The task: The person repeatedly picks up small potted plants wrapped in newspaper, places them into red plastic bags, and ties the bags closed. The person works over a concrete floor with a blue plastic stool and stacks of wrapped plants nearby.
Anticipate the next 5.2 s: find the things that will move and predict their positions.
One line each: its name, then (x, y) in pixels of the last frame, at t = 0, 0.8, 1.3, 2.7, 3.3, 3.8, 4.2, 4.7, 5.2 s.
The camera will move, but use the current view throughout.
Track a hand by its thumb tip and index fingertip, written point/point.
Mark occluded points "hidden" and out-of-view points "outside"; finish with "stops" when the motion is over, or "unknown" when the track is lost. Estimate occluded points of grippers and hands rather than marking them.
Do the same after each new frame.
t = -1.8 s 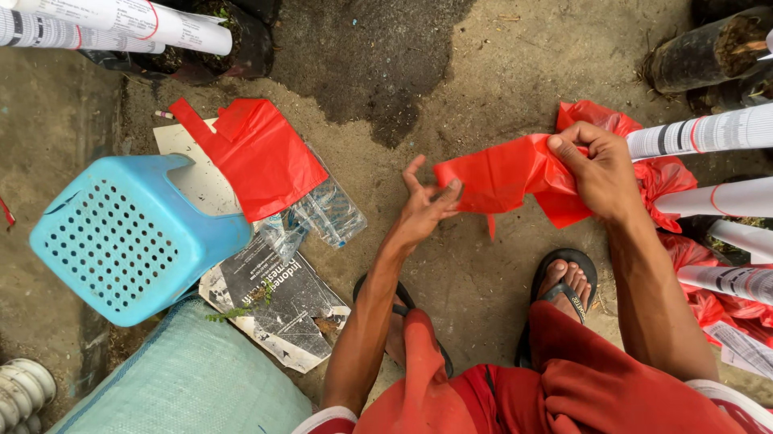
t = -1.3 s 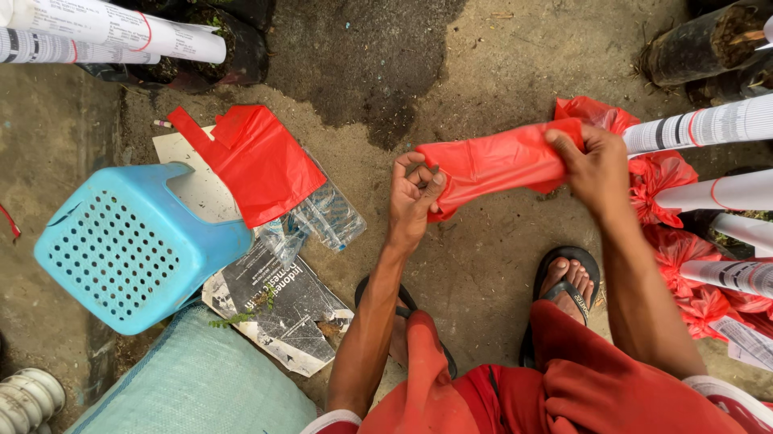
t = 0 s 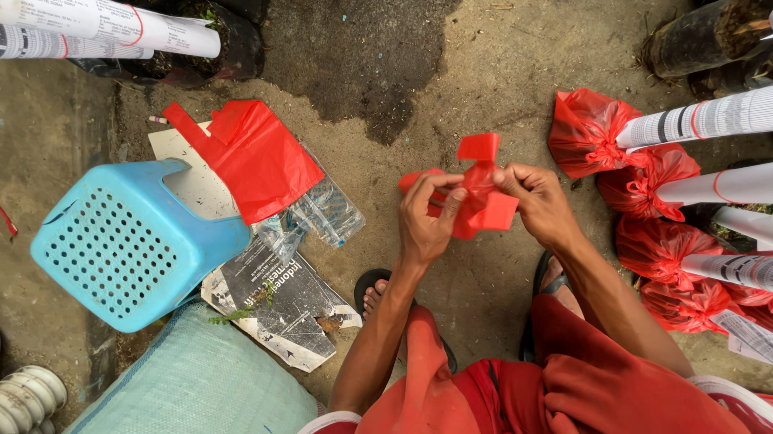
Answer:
red plastic bag: (473, 193) (441, 166) (444, 166) (443, 173) (404, 145) (419, 180) (412, 189) (408, 178) (419, 170)
paper-wrapped potted plant: hidden hidden hidden outside (529, 76) (487, 142) (487, 144) (465, 148) (479, 159)
left hand: (468, 192)/(462, 181) (372, 168)/(382, 163) (397, 172)/(387, 163) (393, 188)/(393, 159) (384, 169)/(383, 133) (385, 160)/(386, 125) (393, 190)/(368, 178) (395, 189)/(359, 154) (447, 224)/(446, 212)
right hand: (494, 177)/(501, 196) (502, 173)/(521, 173) (502, 152)/(511, 151) outside (495, 128)/(479, 131) (469, 159)/(459, 153) (490, 144)/(487, 135) (491, 167)/(496, 133) (467, 219)/(460, 208)

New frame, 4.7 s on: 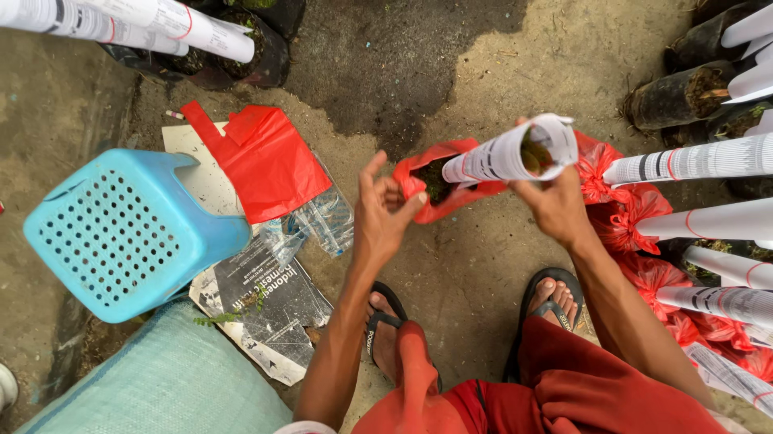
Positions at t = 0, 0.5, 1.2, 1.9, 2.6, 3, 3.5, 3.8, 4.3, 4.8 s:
red plastic bag: (432, 187) (442, 181) (440, 175) (452, 186) (438, 173) (439, 173) (433, 171) (440, 173) (437, 174) (438, 166)
paper-wrapped potted plant: (489, 163) (500, 174) (510, 141) (507, 162) (502, 149) (504, 166) (500, 169) (504, 186) (498, 189) (499, 154)
left hand: (420, 195)/(387, 160) (466, 234)/(466, 221) (457, 226)/(469, 168) (457, 210)/(446, 171) (443, 205)/(423, 183) (449, 215)/(440, 183) (450, 215)/(430, 194) (445, 217)/(430, 195) (440, 207)/(431, 209) (457, 203)/(444, 214)
right hand: (511, 182)/(517, 152) (482, 231)/(477, 220) (478, 228)/(466, 222) (478, 232)/(471, 226) (465, 204)/(461, 197) (457, 206)/(455, 197) (448, 210)/(447, 198) (458, 218)/(452, 208) (458, 219)/(453, 218) (481, 192)/(484, 184)

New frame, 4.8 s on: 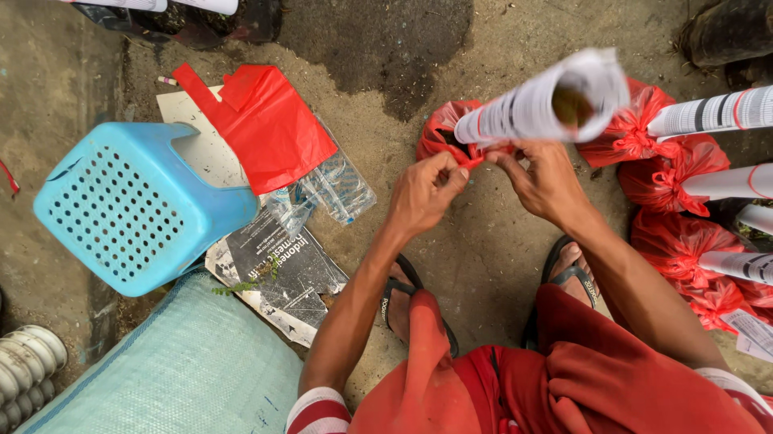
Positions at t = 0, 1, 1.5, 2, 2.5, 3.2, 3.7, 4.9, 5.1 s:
red plastic bag: (444, 133) (456, 128) (453, 131) (449, 133) (456, 133) (558, 174) (586, 204) stops
paper-wrapped potted plant: (513, 118) (521, 124) (517, 123) (520, 130) (523, 142) (606, 206) (702, 193) stops
red plastic bag: (271, 128) (271, 128) (271, 128) (271, 128) (271, 128) (271, 128) (271, 128) (198, 219) (304, 167)
red plastic bag: hidden hidden hidden hidden hidden hidden hidden (265, 179) (342, 149)
left hand: (465, 174)/(451, 187) (472, 167)/(460, 155) (476, 172)/(457, 155) (462, 171)/(451, 172) (475, 176)/(460, 177) (565, 198)/(549, 136) (322, 143)/(301, 132) (174, 246)/(200, 234) (306, 190)/(328, 199)
right hand: (492, 161)/(496, 151) (497, 175)/(500, 166) (479, 171)/(487, 160) (481, 162)/(478, 163) (492, 157)/(485, 153) (575, 211)/(573, 203) (496, 230)/(509, 232) (402, 208)/(388, 169) (394, 189)/(382, 175)

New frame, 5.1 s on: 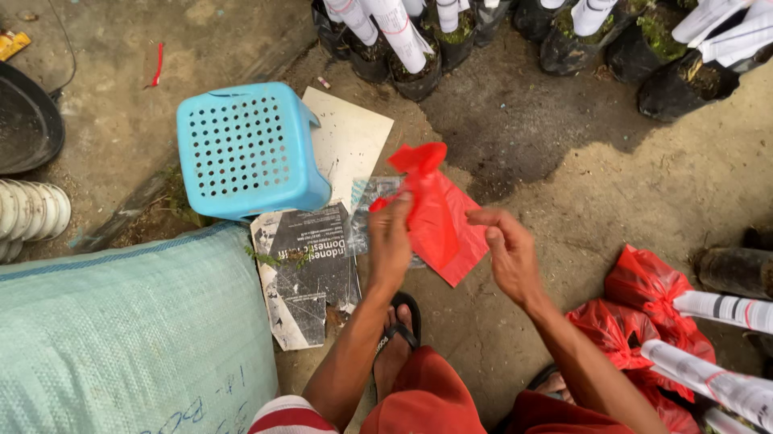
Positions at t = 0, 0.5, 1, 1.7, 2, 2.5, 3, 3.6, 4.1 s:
red plastic bag: (417, 181) (532, 202) (598, 223) (536, 273) (546, 248) (527, 238) (525, 201) (508, 157) (570, 167)
paper-wrapped potted plant: (451, 24) (451, 24) (451, 24) (451, 24) (451, 24) (451, 24) (451, 24) (451, 24) outside
red plastic bag: (413, 193) (374, 184) (405, 178) stops
left hand: (407, 198)/(412, 216) (315, 179)/(325, 185) (483, 219)/(487, 195) (539, 229)/(516, 248) (509, 250)/(467, 240) (478, 222)/(488, 199) (460, 197)/(474, 179) (457, 171)/(487, 165) (526, 187)/(532, 185)
right hand: (475, 233)/(470, 218) (589, 202)/(583, 211) (654, 233)/(642, 220) (530, 262)/(532, 262) (590, 243)/(591, 247) (571, 243)/(568, 224) (597, 211)/(588, 204) (582, 96)/(577, 100) (601, 48)/(591, 46)

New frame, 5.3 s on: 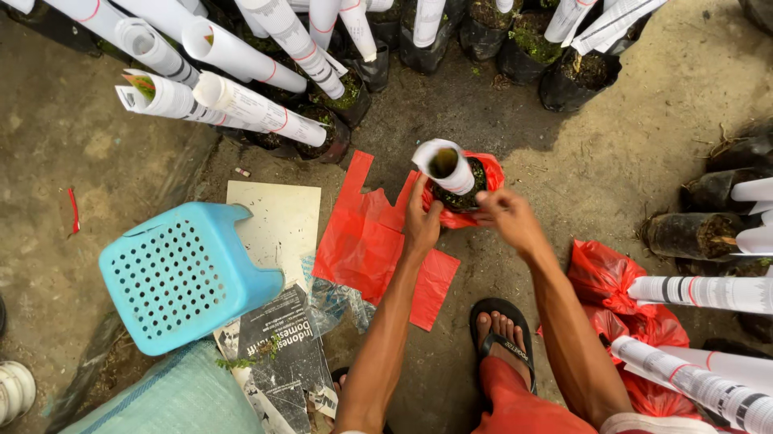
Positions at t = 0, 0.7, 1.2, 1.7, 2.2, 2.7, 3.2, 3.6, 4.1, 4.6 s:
red plastic bag: (473, 199) (466, 194) (470, 191) (471, 182) (467, 181) (465, 182) (460, 180) (469, 173) (471, 162) (481, 170)
paper-wrapped potted plant: (451, 172) (494, 188) (508, 178) (507, 175) (506, 172) (494, 183) (497, 183) (502, 161) (511, 194) (494, 164)
left hand: (438, 200)/(430, 163) (451, 203)/(440, 209) (475, 224)/(490, 215) (463, 217)/(472, 198) (470, 225)/(468, 199) (461, 216)/(450, 202) (455, 206)/(453, 200) (475, 208)/(462, 204) (447, 199)/(432, 204) (481, 206)/(488, 193)
right hand: (484, 197)/(488, 210) (521, 183)/(521, 178) (501, 244)/(506, 242) (485, 238)/(478, 231) (476, 216)/(475, 216) (457, 228)/(460, 217) (470, 220)/(465, 224) (481, 213)/(477, 206) (502, 198)/(506, 195) (495, 209)/(506, 201)

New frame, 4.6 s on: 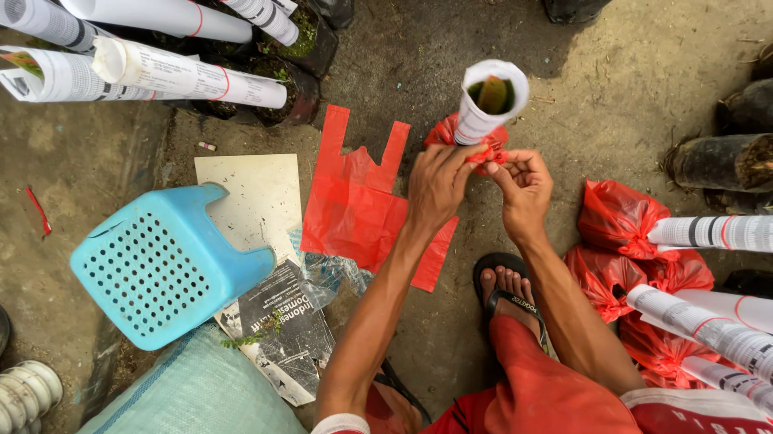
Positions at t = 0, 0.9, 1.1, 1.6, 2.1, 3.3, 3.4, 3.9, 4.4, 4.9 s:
red plastic bag: (459, 139) (446, 138) (449, 140) (457, 143) (528, 149) (552, 229) stops
paper-wrapped potted plant: (483, 112) (477, 117) (467, 115) (498, 141) (569, 123) (654, 193) stops
red plastic bag: (350, 203) (350, 203) (350, 203) (350, 203) (357, 193) (434, 196) (450, 193) (469, 171) (431, 200) (436, 213)
left hand: (473, 161)/(480, 145) (458, 160)/(444, 159) (457, 164)/(447, 162) (450, 160)/(439, 159) (407, 198)/(387, 175) (418, 193)/(405, 170) (402, 184)/(400, 164) (426, 188)/(427, 190) (441, 191)/(420, 208) (445, 198)/(427, 207)
right hand: (491, 161)/(502, 150) (470, 161)/(470, 157) (466, 152)/(469, 163) (496, 144)/(500, 127) (497, 165)/(546, 142) (445, 184)/(433, 184) (482, 178)/(470, 164) (520, 134)/(555, 110) (448, 205)/(444, 199) (446, 206)/(442, 203)

